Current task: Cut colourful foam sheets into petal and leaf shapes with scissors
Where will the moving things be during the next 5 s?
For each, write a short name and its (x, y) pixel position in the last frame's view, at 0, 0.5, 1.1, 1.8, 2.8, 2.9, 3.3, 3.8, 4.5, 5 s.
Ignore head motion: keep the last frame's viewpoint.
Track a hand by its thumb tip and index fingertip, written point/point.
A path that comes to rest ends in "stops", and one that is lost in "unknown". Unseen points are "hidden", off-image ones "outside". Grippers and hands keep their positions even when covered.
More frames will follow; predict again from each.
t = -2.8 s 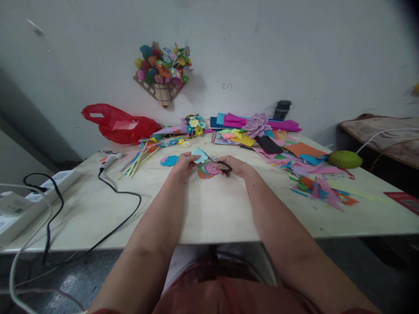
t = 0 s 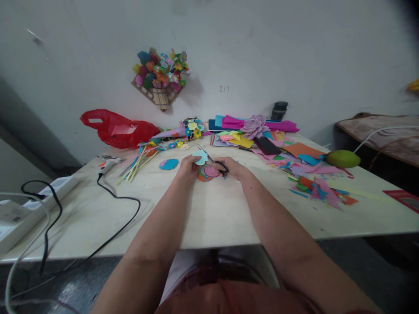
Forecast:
light blue foam flower cutout: (201, 158) (204, 159) (204, 159) (203, 160) (201, 161) (201, 162) (201, 162) (205, 166) (209, 167) (206, 162)
left hand: (201, 158)/(200, 155) (204, 159)/(201, 157) (204, 159)/(199, 160) (203, 159)/(199, 159) (201, 161)/(197, 160) (201, 161)/(198, 160) (201, 161)/(197, 160) (206, 165)/(202, 165) (210, 169)/(209, 167) (208, 164)/(207, 162)
right hand: (210, 165)/(215, 169) (209, 165)/(214, 168) (209, 166)/(213, 168) (208, 167)/(214, 168) (207, 169)/(213, 170) (207, 169)/(212, 169) (208, 168)/(212, 168) (213, 160)/(215, 159) stops

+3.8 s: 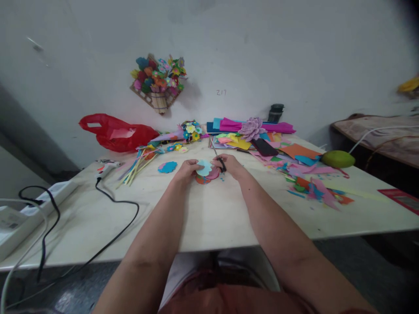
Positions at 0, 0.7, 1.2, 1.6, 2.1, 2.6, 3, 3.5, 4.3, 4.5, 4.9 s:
light blue foam flower cutout: (204, 168) (207, 170) (205, 165) (198, 160) stops
black-handled scissors: (218, 159) (217, 159) (217, 159) (214, 161) (214, 165) stops
left hand: (205, 168)/(201, 167) (208, 171)/(207, 169) (206, 167)/(205, 165) (200, 162)/(199, 160) stops
right hand: (211, 163)/(213, 161) (213, 167)/(212, 160) (212, 165)/(213, 160) (209, 164)/(213, 168) (209, 168)/(214, 174) (209, 169)/(214, 174) stops

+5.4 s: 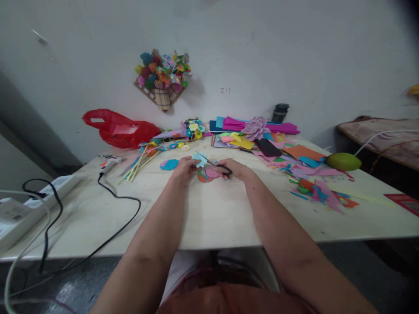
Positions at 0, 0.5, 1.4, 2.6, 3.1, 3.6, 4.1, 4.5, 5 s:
black-handled scissors: (216, 166) (216, 166) (216, 165) (215, 160) (212, 160) (210, 161) (209, 161) (209, 160) (217, 158)
right hand: (213, 171)/(218, 174) (213, 173)/(216, 173) (213, 171)/(214, 171) (210, 165)/(212, 167) (208, 162)/(212, 166) (205, 162)/(210, 166) (204, 162)/(208, 166) (204, 164)/(208, 166) (209, 161)/(213, 162)

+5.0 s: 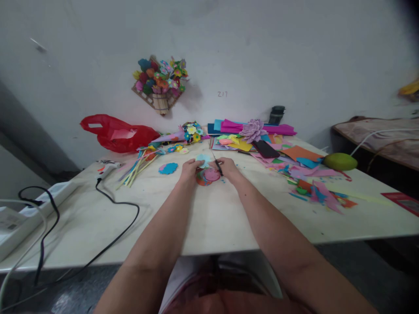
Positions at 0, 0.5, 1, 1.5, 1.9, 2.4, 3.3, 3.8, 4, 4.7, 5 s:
left hand: (206, 161)/(198, 163) (211, 168)/(208, 167) (211, 168)/(208, 168) (209, 165)/(205, 166) (203, 161)/(199, 161) (200, 161)/(199, 160) stops
right hand: (208, 164)/(212, 165) (213, 160)/(216, 157) (215, 164)/(215, 158) (214, 165)/(215, 160) (211, 163)/(213, 167) (211, 168)/(215, 173) (211, 171)/(217, 178) stops

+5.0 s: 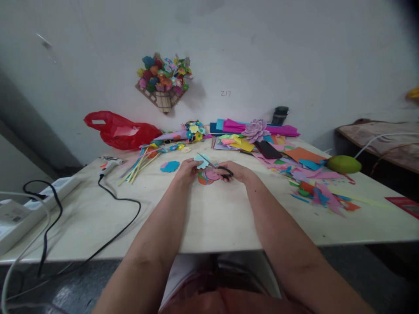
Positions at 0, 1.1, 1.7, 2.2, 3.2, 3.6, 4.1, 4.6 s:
black-handled scissors: (217, 168) (215, 166) (216, 166) (216, 165) (213, 163) (213, 163) (213, 163) (221, 157)
right hand: (213, 172)/(220, 176) (211, 169)/(216, 173) (211, 169)/(215, 173) (211, 167)/(214, 171) (208, 166)/(213, 168) (207, 167)/(211, 167) (208, 169)/(212, 168) (215, 160)/(216, 162)

